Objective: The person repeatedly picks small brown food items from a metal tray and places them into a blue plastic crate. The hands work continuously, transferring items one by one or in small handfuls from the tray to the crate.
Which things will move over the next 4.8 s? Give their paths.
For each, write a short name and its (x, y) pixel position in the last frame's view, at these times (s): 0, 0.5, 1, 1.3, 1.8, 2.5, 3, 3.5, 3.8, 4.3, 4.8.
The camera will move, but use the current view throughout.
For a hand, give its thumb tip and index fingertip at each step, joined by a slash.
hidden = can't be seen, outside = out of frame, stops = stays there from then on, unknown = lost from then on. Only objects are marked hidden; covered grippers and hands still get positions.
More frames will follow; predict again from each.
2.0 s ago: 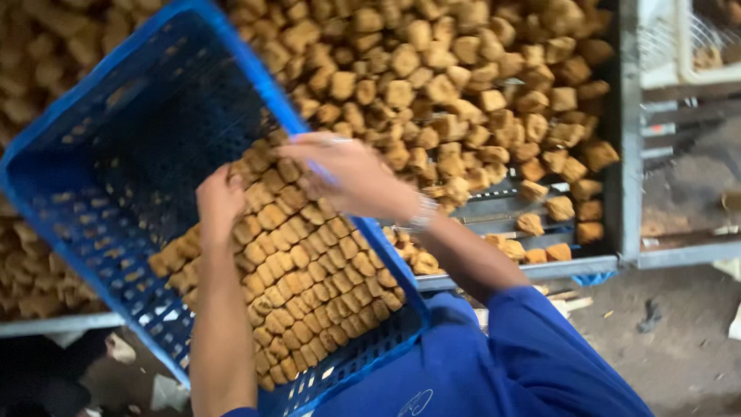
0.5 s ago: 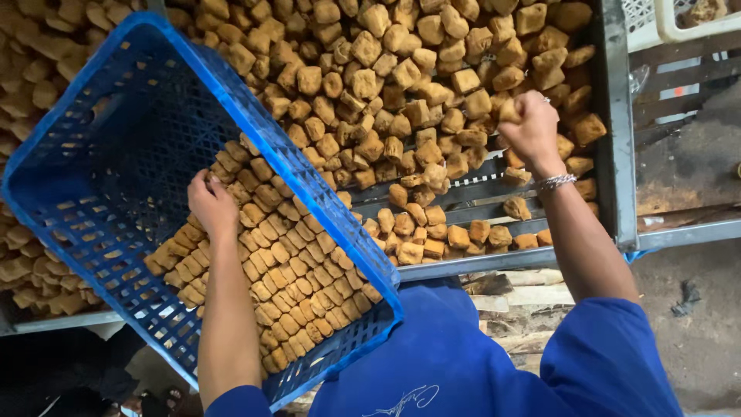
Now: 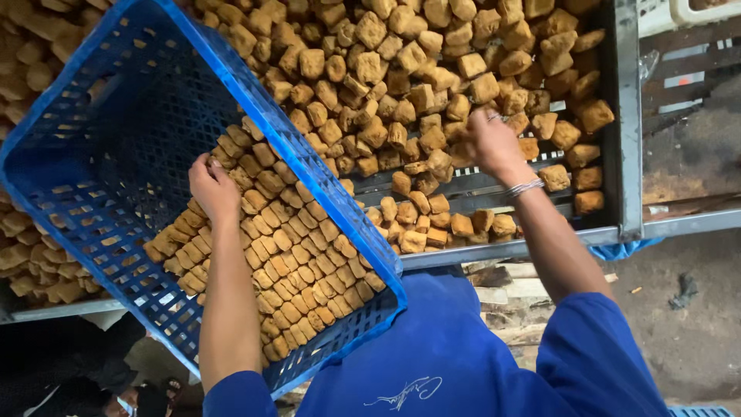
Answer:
blue plastic crate: (203, 191) (206, 183) (206, 189) (203, 199) (199, 202) (206, 208) (206, 209) (212, 205) (237, 202) (247, 199) (239, 216)
handful of fried tofu cubes: (465, 146) (437, 154) (461, 124) (457, 126) (437, 125) (456, 121) (467, 127) (485, 84) (514, 84) (504, 83) (181, 151)
left hand: (213, 162)/(205, 155) (215, 162)/(207, 154) (215, 159)/(207, 153) (215, 163)/(206, 154) (216, 162)/(208, 154) (218, 164)/(209, 157) (202, 166)/(197, 157) (185, 186)/(181, 178) (175, 199)/(171, 193) (186, 202)/(180, 196) (140, 211)/(134, 204)
right hand: (470, 135)/(479, 125) (433, 175)/(441, 159) (456, 141)/(461, 122) (452, 146)/(460, 126) (432, 151)/(443, 125) (443, 139)/(492, 97) (448, 148)/(474, 122) (462, 94)/(511, 78) (480, 82)/(542, 75) (466, 84)/(499, 76) (222, 173)/(199, 157)

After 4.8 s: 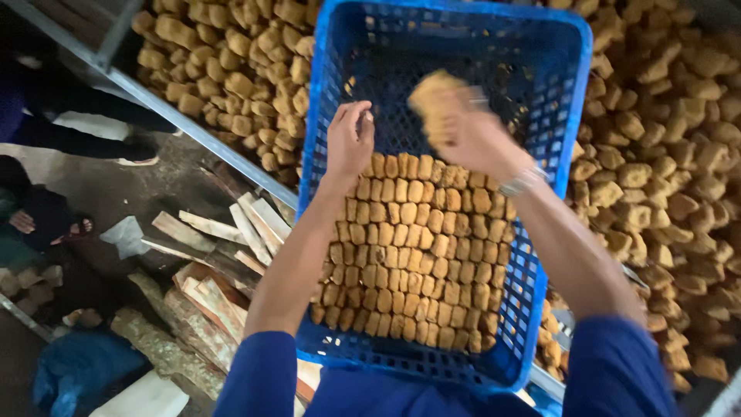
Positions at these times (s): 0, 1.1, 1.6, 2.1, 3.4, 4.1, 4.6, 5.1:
blue plastic crate: (434, 191) (418, 183) (424, 169) (426, 172) (441, 177) (417, 147) (422, 153) (419, 146)
handful of fried tofu cubes: (440, 107) (434, 130) hidden hidden hidden hidden hidden hidden
handful of fried tofu cubes: hidden hidden (700, 134) (660, 158) hidden hidden hidden hidden
left hand: (369, 118)/(369, 109) (386, 134)/(386, 121) (390, 135)/(381, 115) (395, 138)/(386, 128) (382, 159)/(373, 144) (427, 170)/(404, 142) (432, 174)/(407, 144) (425, 166)/(399, 138)
right hand: (451, 150)/(444, 122) (459, 113)/(451, 102) (698, 154)/(693, 122) (647, 171)/(653, 166) (575, 69)/(572, 62) (668, 248)/(698, 243) outside outside

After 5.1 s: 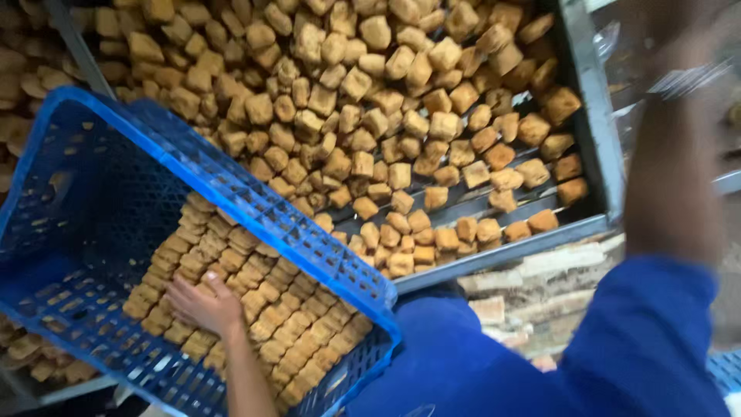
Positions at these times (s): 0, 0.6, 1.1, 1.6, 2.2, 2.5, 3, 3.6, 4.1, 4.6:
blue plastic crate: (191, 266) (199, 272) (198, 279) (211, 262) (204, 268) (203, 268) (201, 275) (195, 273) (191, 274) (185, 280)
handful of fried tofu cubes: hidden hidden hidden hidden (502, 157) (442, 163) (437, 198) (433, 222) (468, 138) (461, 150)
right hand: (552, 41)/(552, 14) (465, 137)/(458, 121) (542, 57)/(541, 57) unknown

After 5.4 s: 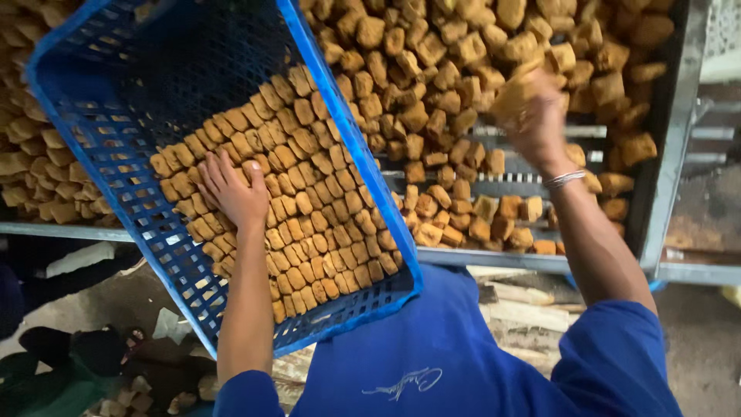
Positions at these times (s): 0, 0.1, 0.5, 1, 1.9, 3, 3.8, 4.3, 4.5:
blue plastic crate: (226, 156) (224, 154) (245, 159) (225, 165) (244, 180) (242, 151) (227, 143) (220, 157) (220, 152)
handful of fried tofu cubes: (521, 93) (547, 29) (542, 16) outside (266, 93) (254, 68) stops
handful of fried tofu cubes: hidden hidden hidden hidden hidden (535, 181) (467, 194) (504, 147) (497, 161)
left hand: (253, 161)/(221, 147) (252, 163)/(221, 148) (255, 165)/(224, 151) (217, 157)/(191, 140) (223, 105)/(220, 85) (229, 98)/(216, 79) stops
right hand: (501, 108)/(515, 79) (520, 63)/(552, 23) (516, 72)/(525, 27) (450, 11)/outside (257, 84)/(257, 75) (531, 201)/(532, 198) (455, 207)/(475, 197) (497, 165)/(508, 138) (487, 182)/(492, 158)

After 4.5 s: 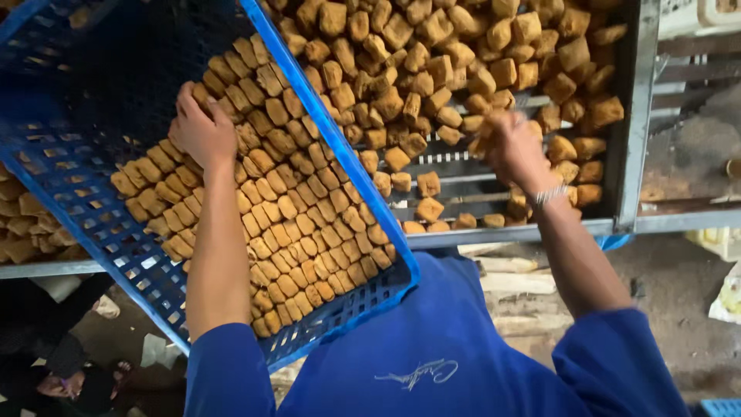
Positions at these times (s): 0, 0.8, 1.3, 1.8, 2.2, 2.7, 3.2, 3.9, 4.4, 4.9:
blue plastic crate: (206, 156) (208, 160) (210, 149) (201, 148) (209, 143) (199, 148) (199, 159) (263, 173) (241, 171) (233, 159)
handful of fried tofu cubes: (491, 130) (399, 148) (461, 137) (482, 132) (555, 52) (479, 2) outside (191, 122) (159, 142) (173, 111)
left hand: (209, 100)/(191, 85) (207, 98)/(188, 83) (204, 95)/(187, 80) (206, 91)/(184, 76) (211, 94)/(187, 79) (217, 110)/(193, 95) (208, 110)/(184, 95) (122, 121)/(141, 138) (139, 146)/(147, 147) (139, 138)/(129, 136)
right hand: (482, 153)/(485, 128) (394, 164)/(387, 145) (453, 159)/(457, 142) (478, 150)/(483, 132) (539, 63)/(608, 36) (458, 19)/outside outside (167, 121)/(131, 118) (148, 151)/(105, 123) (421, 40)/(428, 4)

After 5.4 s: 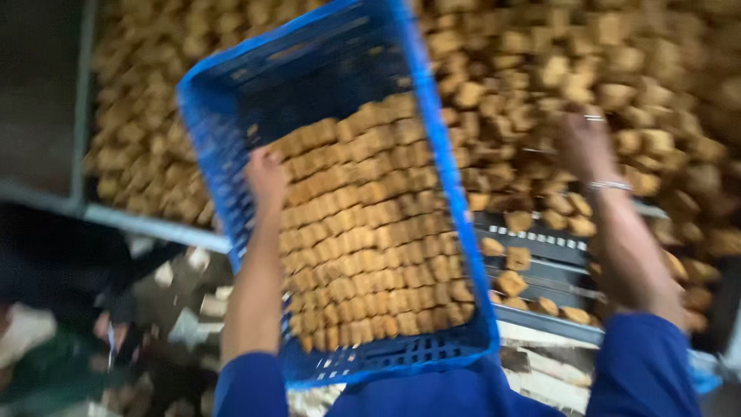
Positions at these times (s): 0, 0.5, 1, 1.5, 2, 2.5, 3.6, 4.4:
blue plastic crate: (342, 191) (380, 202) (368, 190) (326, 203) (322, 184) (336, 174) (354, 169) (332, 172)
handful of fried tofu cubes: (570, 125) (277, 130) (272, 166) hidden hidden hidden hidden hidden
handful of fried tofu cubes: hidden hidden hidden hidden hidden hidden (555, 226) (517, 177)
left hand: (275, 155)/(274, 154) (312, 167)/(293, 159) (326, 178)/(305, 165) (256, 190)/(233, 171) (234, 194)/(212, 184) (353, 192)/(334, 166) (437, 204)/(421, 172) (438, 201)/(420, 170)
right hand: (563, 135)/(568, 116) (295, 144)/(290, 127) (267, 161)/(268, 151) (327, 74)/(318, 74) (441, 166)/(441, 137) (480, 231)/(473, 211) (552, 231)/(569, 235) (507, 195)/(515, 178)

